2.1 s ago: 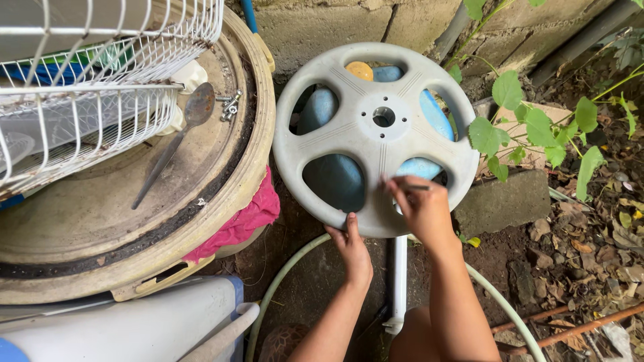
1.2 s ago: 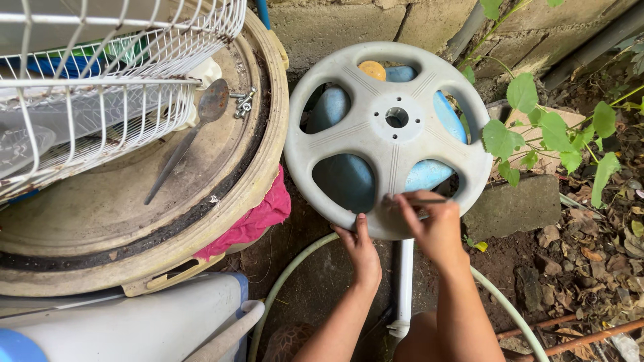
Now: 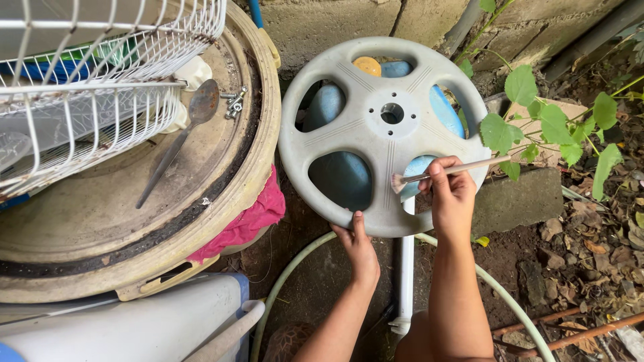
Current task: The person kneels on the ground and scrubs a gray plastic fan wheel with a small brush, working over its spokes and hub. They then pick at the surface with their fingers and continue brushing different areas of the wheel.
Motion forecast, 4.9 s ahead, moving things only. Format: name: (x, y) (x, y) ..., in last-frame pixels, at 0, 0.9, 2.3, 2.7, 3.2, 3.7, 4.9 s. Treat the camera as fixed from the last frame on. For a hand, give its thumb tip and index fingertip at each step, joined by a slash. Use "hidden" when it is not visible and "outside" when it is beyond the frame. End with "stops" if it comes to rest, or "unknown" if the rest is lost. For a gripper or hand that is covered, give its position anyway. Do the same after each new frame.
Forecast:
small thin-handled brush: (449, 170) (445, 177) (415, 174) (416, 173) (417, 175) (418, 174) (415, 166)
right hand: (429, 154)/(426, 159) (419, 170)/(421, 162) (404, 171)/(403, 161) (405, 171)/(405, 162) (404, 171)/(405, 164) (406, 169)/(406, 161) (403, 163)/(409, 163)

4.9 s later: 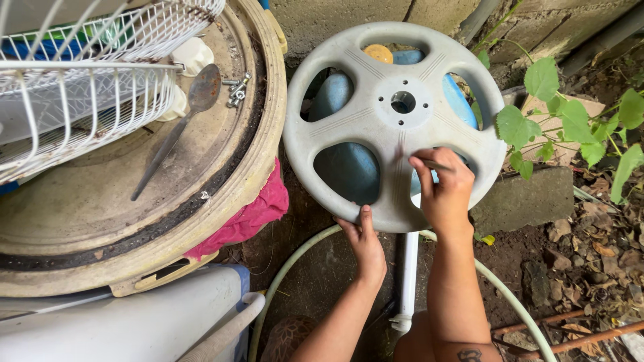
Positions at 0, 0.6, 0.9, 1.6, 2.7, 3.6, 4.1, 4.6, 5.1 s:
small thin-handled brush: (426, 162) (430, 161) (438, 161) (431, 170) (430, 182) (430, 185) (421, 194) stops
right hand: (413, 158)/(419, 158) (417, 156)/(421, 156) (422, 155)/(425, 155) (415, 169)/(419, 166) (418, 181)/(422, 178) (419, 186)/(418, 179) (416, 196)/(412, 192) stops

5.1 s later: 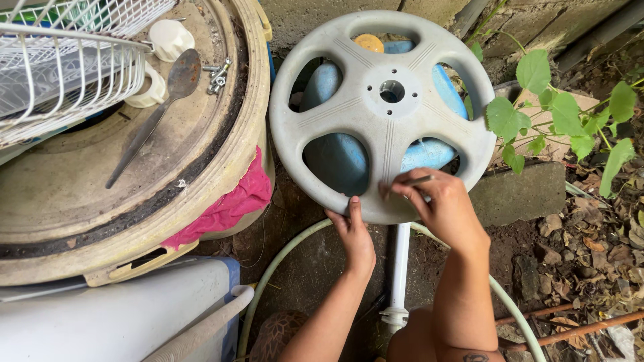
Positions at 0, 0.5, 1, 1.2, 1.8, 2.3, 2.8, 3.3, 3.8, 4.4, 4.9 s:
small thin-handled brush: (409, 183) (411, 182) (407, 185) (407, 186) (408, 162) (410, 151) (418, 149) (412, 145) (419, 149) stops
right hand: (399, 188)/(397, 183) (400, 183)/(401, 181) (398, 185)/(397, 180) (396, 185)/(396, 180) (398, 158)/(401, 154) (399, 148)/(401, 145) (406, 145)/(410, 145) (402, 144)/(403, 137) (409, 148)/(410, 144) stops

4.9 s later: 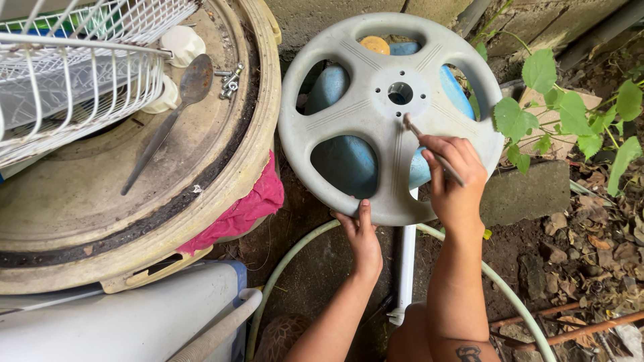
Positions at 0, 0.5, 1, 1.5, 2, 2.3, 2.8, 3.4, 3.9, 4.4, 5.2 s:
small thin-handled brush: (434, 150) (428, 153) (424, 157) (429, 156) (429, 154) (433, 159) (427, 167) (419, 186) (423, 187) (419, 194) (420, 196)
right hand: (423, 152)/(424, 146) (416, 153)/(417, 148) (412, 155)/(414, 151) (415, 152)/(416, 147) (416, 147)/(418, 142) (419, 154)/(419, 149) (416, 166)/(416, 162) (410, 190)/(406, 186) (414, 191)/(411, 188) (414, 199)/(409, 194) (412, 201)/(406, 192)

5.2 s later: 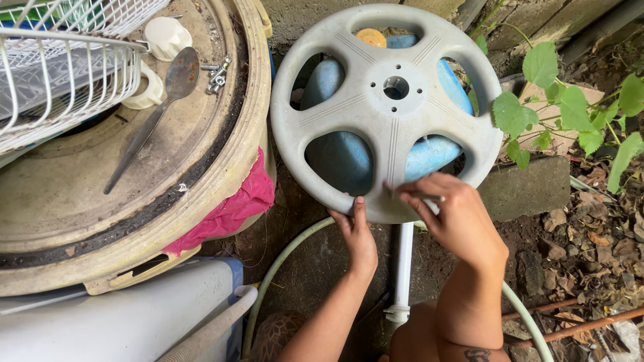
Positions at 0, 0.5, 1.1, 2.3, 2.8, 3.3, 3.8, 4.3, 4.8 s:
small thin-handled brush: (415, 194) (425, 145) (414, 179) (424, 166) (427, 164) (429, 167) (428, 154) (423, 165) (425, 167)
right hand: (406, 199)/(401, 189) (414, 140)/(414, 131) (405, 179)/(403, 174) (411, 163)/(411, 155) (416, 161)/(417, 153) (416, 167)/(416, 159) (416, 151)/(416, 143) (411, 161)/(411, 155) (413, 167)/(413, 160)

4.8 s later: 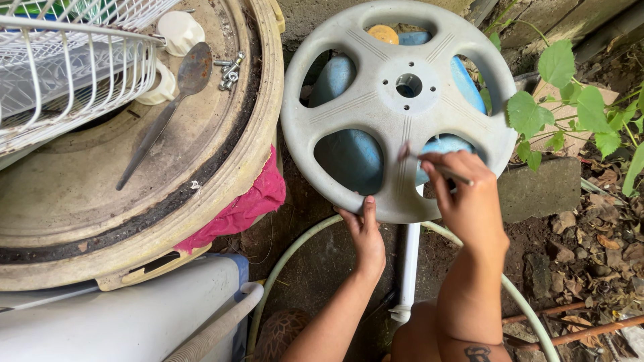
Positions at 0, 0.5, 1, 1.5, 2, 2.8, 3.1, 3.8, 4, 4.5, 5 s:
gray plastic five-spoke fan wheel: (402, 108) (402, 107) (401, 108) (402, 107) (399, 108) (428, 117) (459, 107) (415, 98) (417, 104) (403, 101) (402, 101)
small thin-handled brush: (438, 167) (435, 163) (436, 166) (436, 165) (493, 138) (544, 191) (569, 189) (483, 218) (501, 201) (456, 136) (435, 154)
left hand: (368, 195)/(345, 187) (369, 196)/(348, 188) (368, 197)/(348, 189) (368, 194)/(345, 189) (379, 197)/(341, 189) (411, 192)/(361, 187) (434, 175)/(363, 165) (403, 170)/(371, 167) (377, 162)/(343, 161) (359, 161)/(325, 167) (375, 171)/(304, 151)
right hand: (426, 166)/(426, 160) (425, 160)/(425, 152) (425, 166)/(424, 156) (426, 162)/(425, 154) (487, 123)/(488, 106) (533, 168)/(539, 136) (575, 162)/(568, 130) (478, 203)/(461, 176) (491, 191)/(480, 175) (442, 124)/(443, 118) (421, 147)/(423, 141)

